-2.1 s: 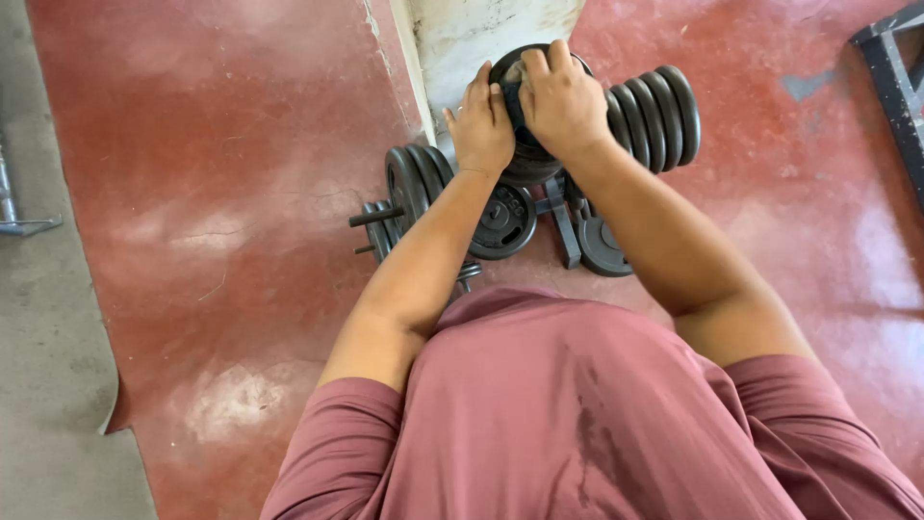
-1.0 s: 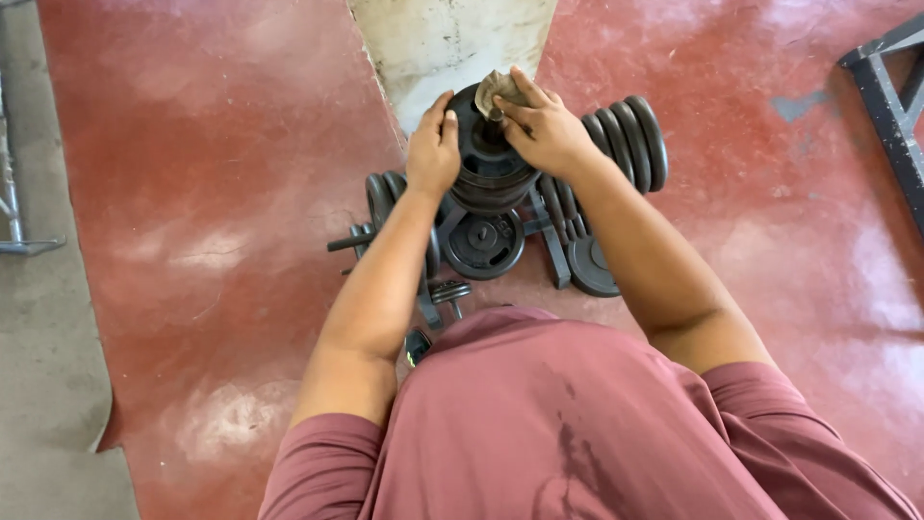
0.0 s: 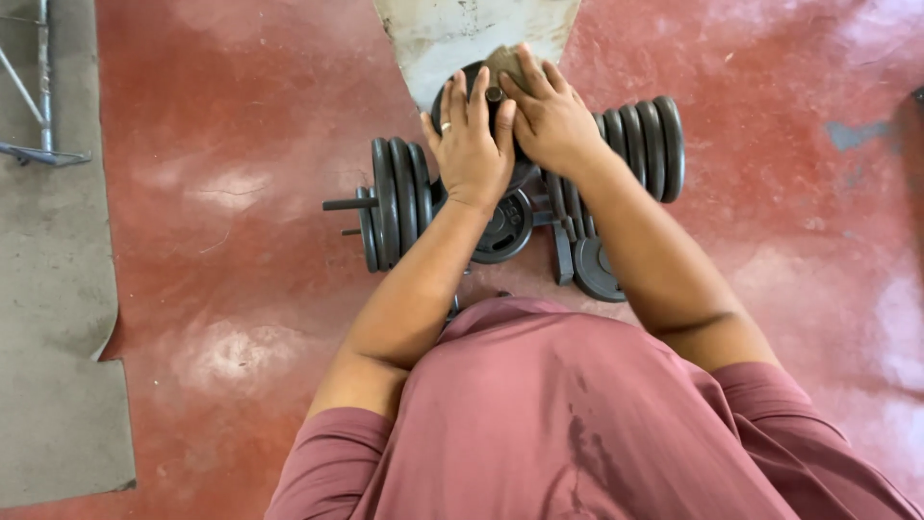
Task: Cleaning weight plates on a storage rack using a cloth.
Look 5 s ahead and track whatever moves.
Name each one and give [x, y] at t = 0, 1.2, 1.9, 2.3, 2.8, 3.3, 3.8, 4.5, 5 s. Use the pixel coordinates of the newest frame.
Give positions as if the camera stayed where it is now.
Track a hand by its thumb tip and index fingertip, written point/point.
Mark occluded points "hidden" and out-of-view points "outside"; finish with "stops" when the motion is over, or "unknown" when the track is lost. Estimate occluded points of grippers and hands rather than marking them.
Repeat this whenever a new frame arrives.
beige cleaning cloth: [504, 65] [511, 77] [509, 71] [521, 77] [534, 71] [516, 80] [501, 86] stops
black 5 lb weight plate: [488, 110] [495, 113] [486, 106] [496, 108] [501, 100] [478, 104] [466, 109] stops
left hand: [512, 107]/[483, 72] [515, 105]/[488, 72] [508, 103]/[483, 75] [514, 108]/[491, 81] [523, 95]/[502, 67] [499, 106]/[476, 72] [482, 109]/[467, 81] [482, 112]/[466, 79] [478, 109]/[459, 79]
right hand: [510, 111]/[505, 77] [520, 119]/[516, 86] [515, 116]/[511, 87] [521, 122]/[523, 90] [540, 108]/[544, 71] [514, 123]/[532, 73] [498, 129]/[512, 79] [499, 132]/[509, 81] [494, 130]/[503, 83]

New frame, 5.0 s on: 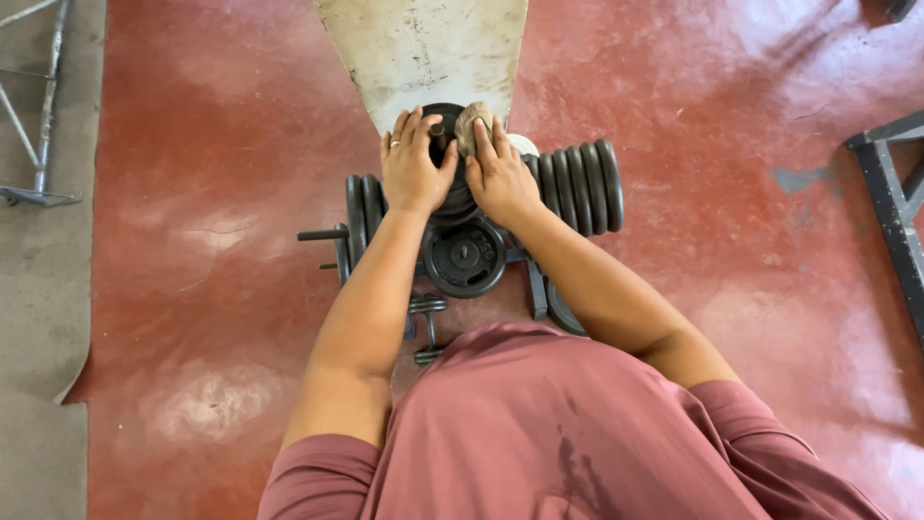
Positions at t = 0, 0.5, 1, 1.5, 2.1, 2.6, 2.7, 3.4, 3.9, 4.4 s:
beige cleaning cloth: [472, 124] [475, 123] [468, 119] [448, 105] [463, 113] [446, 110] [450, 110] [459, 109] [490, 132] [463, 104]
left hand: [457, 145]/[439, 119] [451, 139]/[417, 102] [451, 140]/[426, 107] [452, 142]/[429, 111] [452, 147]/[443, 117] [452, 145]/[436, 111] [454, 145]/[436, 111] [462, 145]/[445, 103] [460, 139]/[445, 102] [470, 134]/[453, 97]
right hand: [471, 164]/[479, 124] [467, 163]/[480, 124] [471, 155]/[477, 118] [455, 115]/[459, 100] [473, 136]/[472, 105] [456, 119]/[445, 102] [461, 122]/[453, 102] [466, 123]/[466, 95] [491, 156]/[502, 120] [471, 110]/[464, 90]

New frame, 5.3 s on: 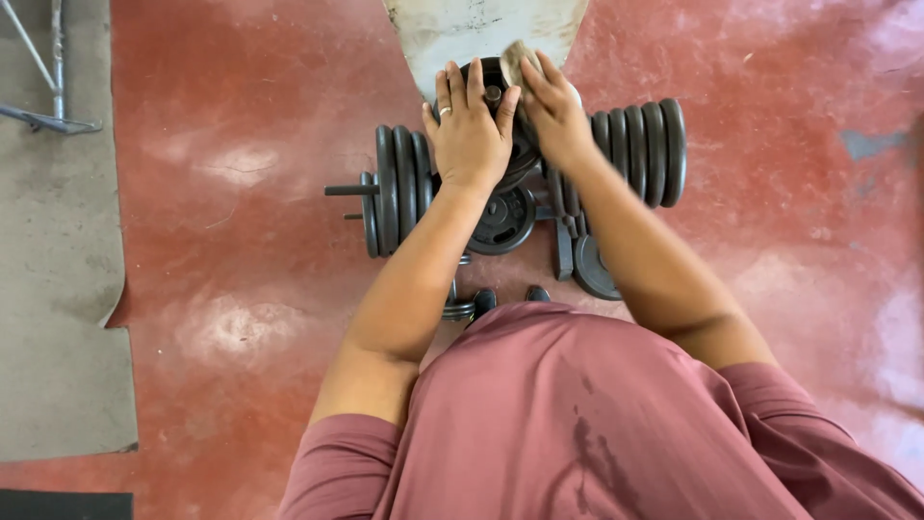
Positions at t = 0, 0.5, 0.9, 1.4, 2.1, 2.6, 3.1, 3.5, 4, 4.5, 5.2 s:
beige cleaning cloth: [515, 64] [528, 78] [527, 66] [546, 118] [522, 80] [513, 88] [479, 61] [492, 71] [511, 105] [513, 110] [516, 130]
black 5 lb weight plate: [491, 108] [491, 112] [496, 106] [495, 110] [492, 109] [465, 105] [467, 107] [469, 109] [471, 113] [469, 113] [467, 122]
left hand: [517, 94]/[473, 65] [513, 98]/[477, 64] [514, 94]/[483, 61] [511, 99]/[484, 63] [516, 105]/[474, 54] [494, 89]/[449, 58] [487, 92]/[450, 56] [483, 97]/[456, 61] [484, 99]/[462, 70] [482, 98]/[463, 67] [498, 129]/[429, 57]
right hand: [525, 97]/[523, 61] [538, 102]/[540, 70] [537, 76]/[527, 53] [542, 130]/[560, 92] [531, 101]/[533, 67] [509, 127]/[513, 89] [495, 77]/[488, 47] [505, 86]/[505, 58] [510, 122]/[528, 81] [514, 133]/[530, 96] [493, 180]/[500, 134]

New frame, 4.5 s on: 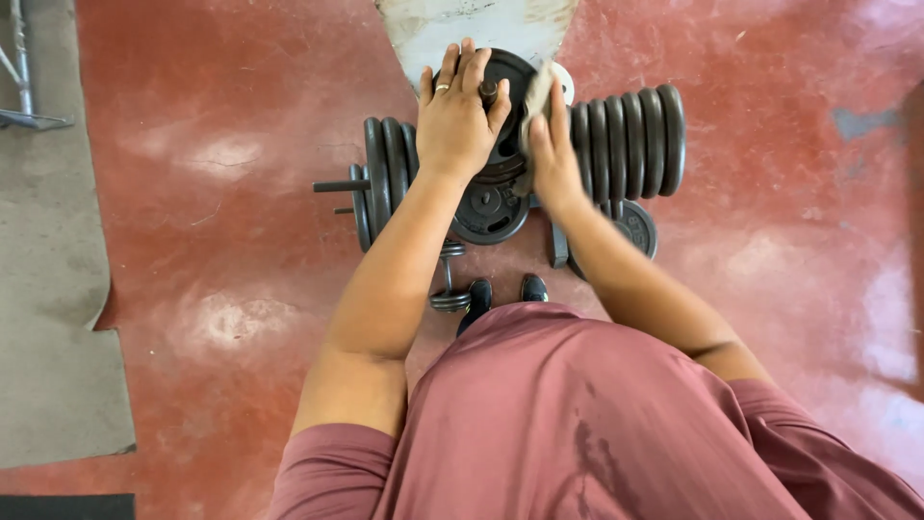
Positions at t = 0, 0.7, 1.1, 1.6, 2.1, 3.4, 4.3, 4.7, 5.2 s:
beige cleaning cloth: [536, 98] [541, 121] [537, 92] [528, 121] [519, 77] [532, 79] [538, 140] [558, 200] [524, 77]
black 5 lb weight plate: [488, 103] [488, 113] [486, 112] [490, 115] [491, 113] [492, 115] [490, 121] [493, 122] [499, 119]
left hand: [503, 86]/[482, 52] [523, 120]/[445, 43] [516, 111]/[446, 59] [517, 113]/[450, 57] [518, 107]/[449, 56] [514, 105]/[455, 56] [512, 113]/[461, 66] [518, 110]/[463, 42] [570, 139]/[483, 78]
right hand: [537, 123]/[553, 82] [517, 175]/[523, 125] [512, 149]/[520, 92] [514, 161]/[537, 99] [511, 140]/[520, 92] [542, 95]/[539, 61] [526, 157]/[562, 112] [572, 195]/[577, 159] [534, 105]/[531, 65]

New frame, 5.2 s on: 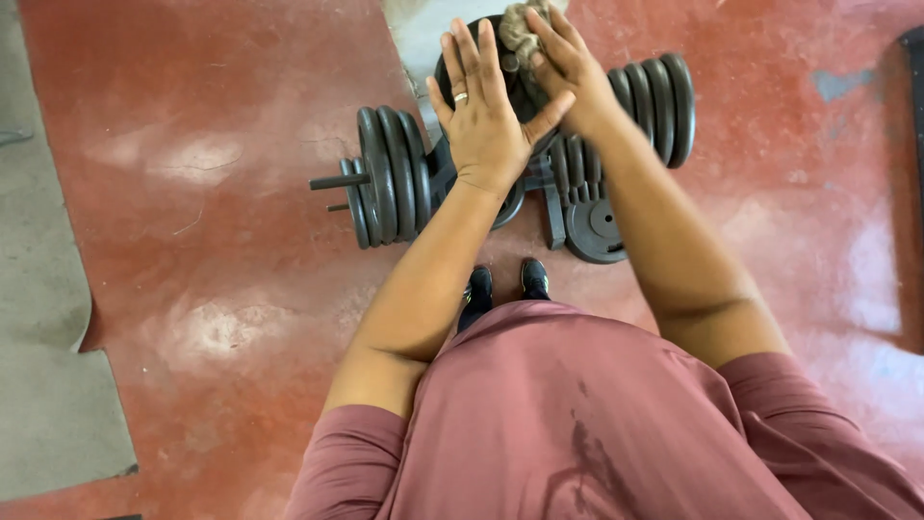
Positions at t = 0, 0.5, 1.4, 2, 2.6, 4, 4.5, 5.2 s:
beige cleaning cloth: [523, 32] [563, 50] [526, 31] [584, 117] [583, 91] [554, 124] [560, 130] [543, 222]
black 5 lb weight plate: [500, 78] [533, 83] [562, 80] [553, 88] [546, 88] [540, 92] [551, 96] [610, 140]
left hand: [574, 98]/[484, 31] [549, 119]/[479, 4] [597, 101]/[503, 3] [576, 80]/[513, 22] [574, 86]/[517, 24] [502, 50]/[518, 49] [453, 81]/[489, 50] [411, 184]/[409, 177]
right hand: [533, 62]/[531, 17] [573, 68]/[578, 19] [548, 40]/[523, 4] [576, 136]/[608, 88] [572, 109]/[602, 64] [504, 176]/[497, 132] [514, 169]/[505, 121] [575, 210]/[554, 207]

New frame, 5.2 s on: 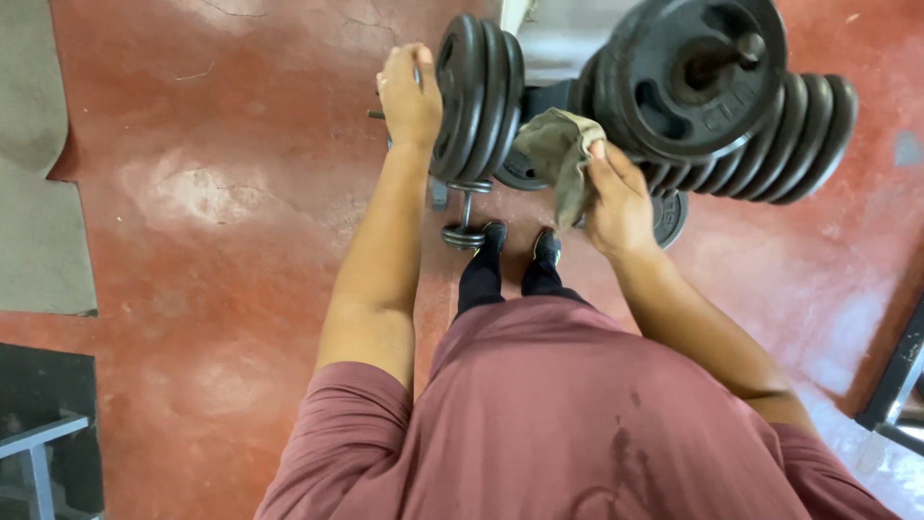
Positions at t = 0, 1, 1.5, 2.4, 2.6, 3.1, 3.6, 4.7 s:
beige cleaning cloth: [560, 153] [528, 76] [514, 68] [479, 124] [462, 115] [465, 118] [473, 82] [456, 74]
left hand: [428, 57]/[427, 49] [487, 130]/[479, 94] [489, 172]/[476, 139] [449, 177]/[443, 139] [436, 216]/[435, 169] [428, 148]/[420, 115] [468, 150]/[436, 120] [440, 142]/[430, 112]
right hand: [601, 151]/[578, 141] [499, 104]/[520, 54] [519, 60]/[527, 40] [475, 144]/[479, 113] [459, 124]/[467, 95] [453, 142]/[464, 109] [461, 58]/[464, 58] [463, 65]/[460, 51]

